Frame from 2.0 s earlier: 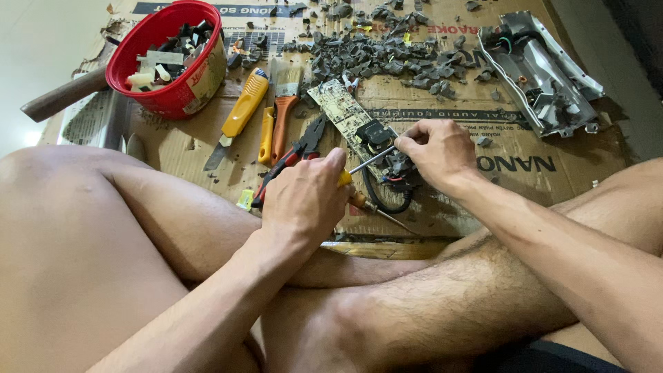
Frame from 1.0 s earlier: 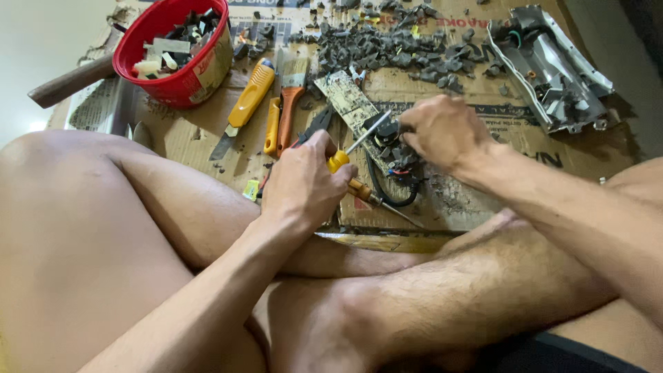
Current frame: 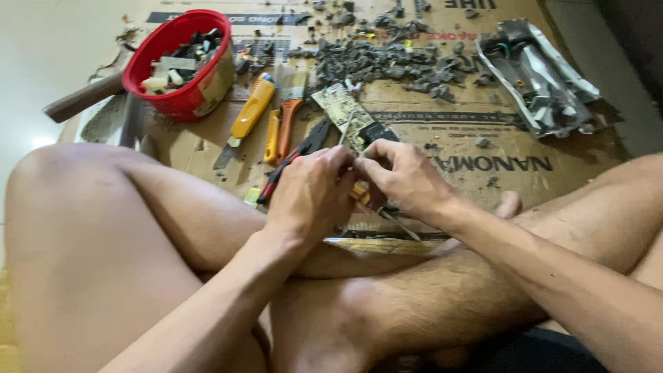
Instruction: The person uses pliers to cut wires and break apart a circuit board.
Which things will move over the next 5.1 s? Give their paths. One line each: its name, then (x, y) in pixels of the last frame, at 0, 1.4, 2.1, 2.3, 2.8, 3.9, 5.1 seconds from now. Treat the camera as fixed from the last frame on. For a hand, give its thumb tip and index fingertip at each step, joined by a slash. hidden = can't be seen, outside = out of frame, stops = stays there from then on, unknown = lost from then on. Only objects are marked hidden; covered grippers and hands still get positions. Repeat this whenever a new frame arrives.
circuit board with black cable: (363, 131) (365, 137) (365, 136) (368, 135) (367, 134) (382, 162) (383, 167)
yellow and red screwdriver: (336, 157) (319, 166) (319, 166) (318, 165) (320, 175) stops
wooden-handled screwdriver: (381, 211) (381, 211) (381, 211) (381, 211) (348, 205) (353, 203) hidden
left hand: (353, 176)/(350, 169) (312, 182)/(307, 174) (316, 188)/(315, 165) (347, 215)/(355, 208) (335, 195)/(321, 205) (355, 213)/(353, 215) (351, 212)/(353, 209)
right hand: (361, 162)/(356, 170) (364, 165)/(398, 155) (392, 140)/(404, 144) (381, 158)/(403, 150) (382, 150)/(402, 148) (370, 193)/(404, 134) (367, 204)/(394, 147)

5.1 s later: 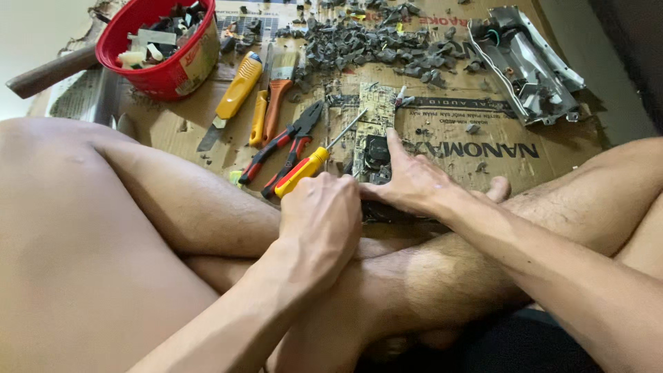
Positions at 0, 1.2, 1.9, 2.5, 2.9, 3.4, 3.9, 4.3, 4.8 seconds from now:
left hand: (343, 196)/(345, 194) (349, 192)/(348, 193) (349, 186)/(347, 197) (348, 177)/(350, 187) (350, 178)/(358, 187) (352, 180)/(359, 162) (360, 170)/(370, 172) (363, 184)/(361, 185) (351, 178)/(352, 163)

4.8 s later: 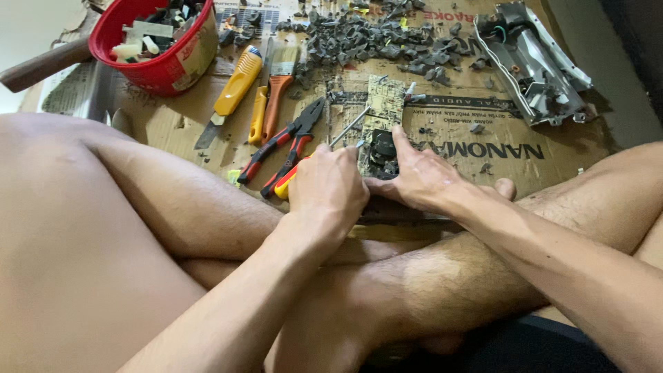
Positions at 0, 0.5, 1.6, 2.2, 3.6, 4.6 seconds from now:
wooden-handled screwdriver: (347, 161) (347, 159) (364, 158) (367, 156) (358, 170) (360, 171)
left hand: (352, 179)/(353, 163) (349, 177)/(353, 165) (369, 161)/(364, 171) (369, 170)/(370, 175) (363, 201)/(363, 168) (363, 181)/(368, 185)
right hand: (361, 180)/(394, 130) (365, 182)/(393, 127) (394, 155)/(413, 132) (387, 157)/(415, 138) (392, 160)/(409, 140) (393, 155)/(415, 138)

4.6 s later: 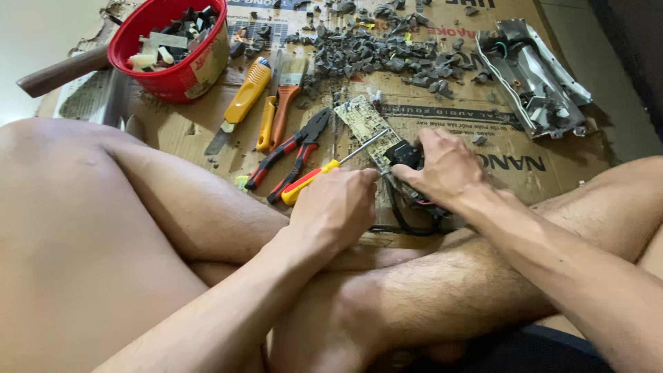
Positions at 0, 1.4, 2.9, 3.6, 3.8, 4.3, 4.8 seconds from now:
circuit board with black cable: (392, 151) (392, 142) (421, 147) (419, 151) (420, 150) (418, 150) (410, 154)
wooden-handled screwdriver: (365, 179) (364, 196) (344, 188) (344, 188) (344, 188) (344, 188) (350, 187)
orange-handled paintbrush: (286, 98) (286, 98) (342, 132) (378, 172) (378, 176) (305, 100) (264, 104)
left hand: (367, 190)/(373, 194) (361, 184)/(359, 199) (314, 140)/(333, 145) (331, 160)/(349, 165) (343, 162)/(356, 169) (290, 110)/(298, 102) (353, 201)/(344, 189)
right hand: (397, 165)/(418, 148) (404, 172)/(425, 163) (455, 134)/(433, 158) (457, 138)/(439, 162) (451, 136)/(435, 164) (452, 136)/(431, 163) (414, 168)/(438, 168)

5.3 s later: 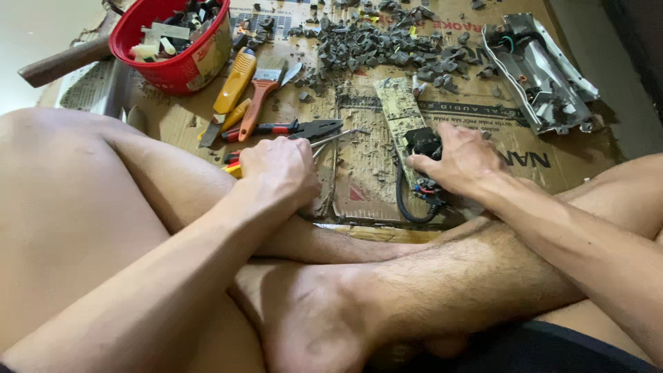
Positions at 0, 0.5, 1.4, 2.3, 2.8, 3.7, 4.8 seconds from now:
circuit board with black cable: (414, 142) (405, 148) (415, 140) (395, 139) (389, 141) (370, 151) (391, 144)
wooden-handled screwdriver: (309, 166) (317, 193) stops
orange-handled paintbrush: (260, 95) (260, 95) (229, 70) (269, 91) stops
small yellow-handled knife: (254, 102) (252, 105) (221, 76) (356, 126) (352, 158) (322, 130) (325, 167)
left hand: (305, 168)/(296, 171) (253, 103)/(234, 116) (212, 101)/(200, 108) (369, 119)/(355, 143) (374, 149)/(356, 172) (326, 124)/(329, 130) (371, 150)/(349, 171)
right hand: (405, 161)/(435, 143) (408, 170)/(425, 145) (413, 144)/(430, 147) (393, 140)/(390, 144) (399, 152)/(401, 163) (357, 151)/(387, 146) (398, 137)/(395, 149)

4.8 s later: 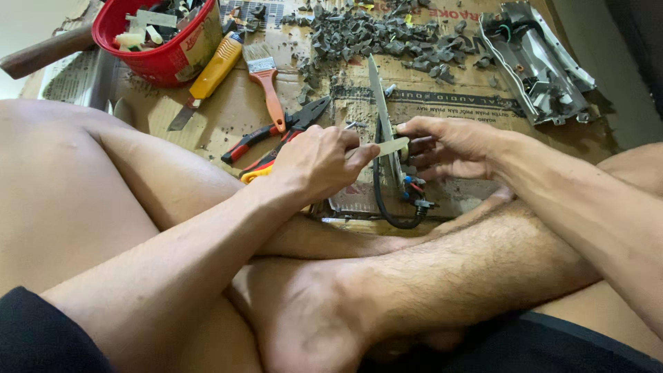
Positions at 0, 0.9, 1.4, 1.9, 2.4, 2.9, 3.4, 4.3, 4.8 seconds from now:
circuit board with black cable: (392, 137) (393, 137) (393, 137) (394, 136) (393, 138) (391, 134) (414, 138) (405, 143) (401, 142)
small yellow-handled knife: (326, 160) (330, 162) (329, 160) (338, 171) (334, 177) (323, 164) (322, 164) (321, 159) (319, 155)
left hand: (372, 142)/(349, 164) (374, 142)/(355, 169) (378, 142)/(350, 165) (384, 160)/(358, 185) (388, 170)/(357, 187) (374, 148)/(348, 165) (375, 152)/(349, 164) (357, 154)/(348, 161) (356, 151)/(338, 162)
right hand: (399, 129)/(396, 142) (400, 130)/(397, 142) (400, 130)/(401, 142) (402, 127)/(398, 141) (401, 128)/(395, 143) (395, 125)/(395, 138) (401, 136)/(425, 132) (406, 163)/(425, 143) (404, 157)/(421, 140)

